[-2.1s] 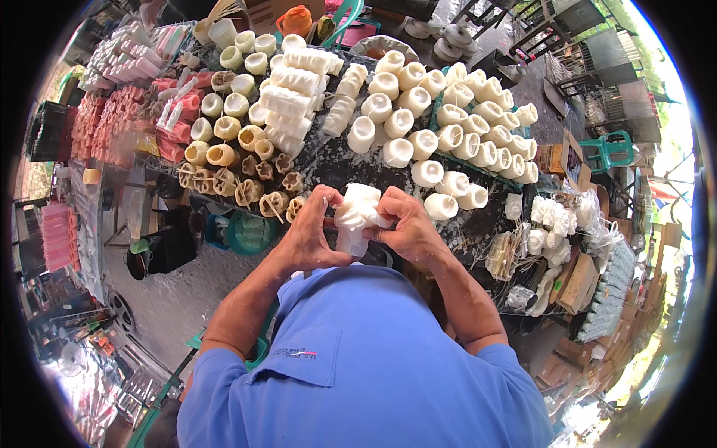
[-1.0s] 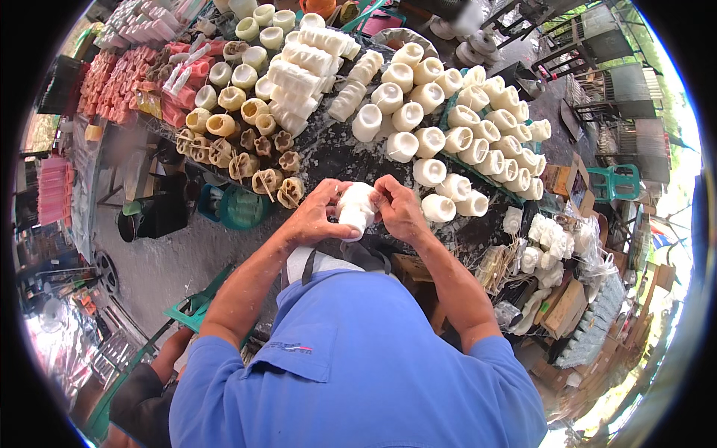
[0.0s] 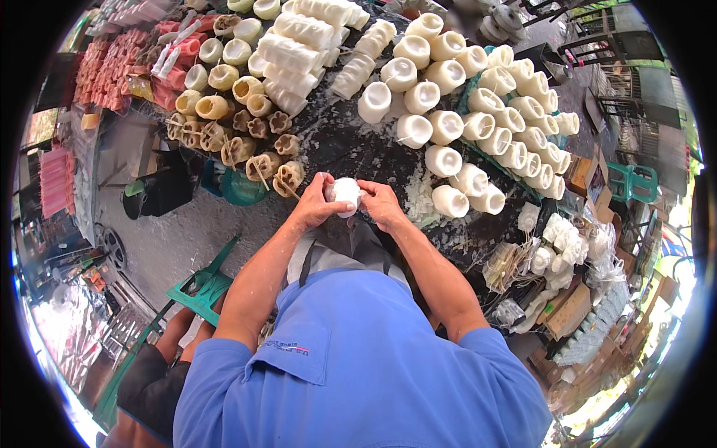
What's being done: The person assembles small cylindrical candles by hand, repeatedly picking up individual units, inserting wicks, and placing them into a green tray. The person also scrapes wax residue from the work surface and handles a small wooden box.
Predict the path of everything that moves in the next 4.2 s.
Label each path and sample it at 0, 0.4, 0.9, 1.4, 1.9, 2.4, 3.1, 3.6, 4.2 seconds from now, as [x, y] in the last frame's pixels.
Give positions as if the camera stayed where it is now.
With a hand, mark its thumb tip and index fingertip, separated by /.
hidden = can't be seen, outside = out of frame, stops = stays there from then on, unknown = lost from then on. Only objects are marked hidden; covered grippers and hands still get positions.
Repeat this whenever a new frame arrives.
white cylindrical candle mold: [344, 195] [345, 195] [348, 190] [354, 190] [370, 205] [371, 207] [376, 209] [372, 212] [337, 146]
left hand: [350, 208]/[332, 184] [350, 209]/[336, 177] [351, 198]/[340, 179] [342, 206]/[340, 180] [358, 228]/[369, 183] [362, 231]/[376, 184] [362, 225]/[376, 190] [371, 222]/[378, 185] [274, 261]/[263, 258]
right hand: [358, 192]/[355, 182] [357, 193]/[358, 192] [358, 192]/[362, 191] [355, 206]/[364, 171] [373, 232]/[382, 184] [375, 232]/[380, 182] [373, 230]/[378, 190] [368, 230]/[367, 189] [347, 150]/[339, 128]

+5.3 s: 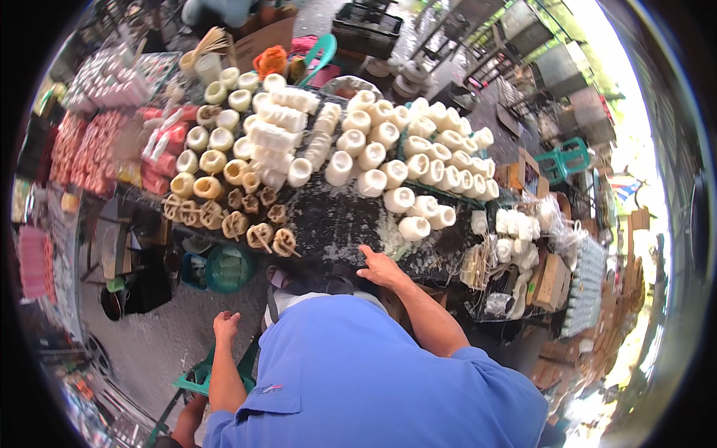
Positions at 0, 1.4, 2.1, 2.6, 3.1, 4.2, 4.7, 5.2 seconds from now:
open cardboard box with wax scraps: [413, 287] [413, 287] [423, 336] [391, 331] [319, 281] [315, 264] stops
black pot lid: hidden hidden hidden [396, 312] [396, 312] [388, 359] [375, 356] [376, 354]
left hand: [238, 314]/[231, 313] [341, 273]/[342, 255] [390, 320]/[378, 319] [314, 321]/[315, 324] [260, 275]/[263, 278] [344, 299]/[340, 294] [328, 303]/[325, 298] [323, 314]/[324, 300]
right hand: [361, 268]/[365, 268] [371, 343]/[380, 341] [406, 373]/[403, 380] [396, 367]/[394, 375] [340, 284]/[341, 290] [387, 358]/[387, 356] [377, 358]/[375, 356] [336, 362]/[341, 362]

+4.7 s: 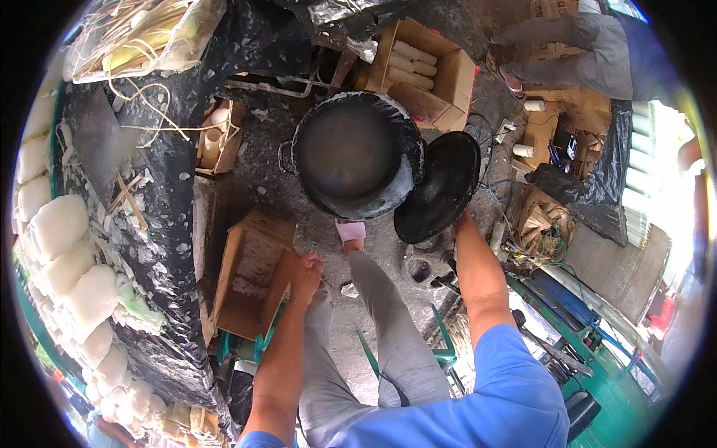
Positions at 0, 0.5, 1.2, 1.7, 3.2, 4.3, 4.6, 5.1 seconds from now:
wax-coated metal pouring cup: outside outside hidden [359, 164] [369, 194] hidden hidden hidden
left hand: [321, 261]/[316, 255] [320, 319]/[302, 300] [303, 345]/[284, 318] [269, 316]/[244, 291] [312, 354]/[302, 332] [220, 410]/[200, 393] [209, 378]/[185, 363] [230, 366]/[198, 347]
right hand: [443, 182]/[438, 183] [420, 273]/[424, 256] unknown

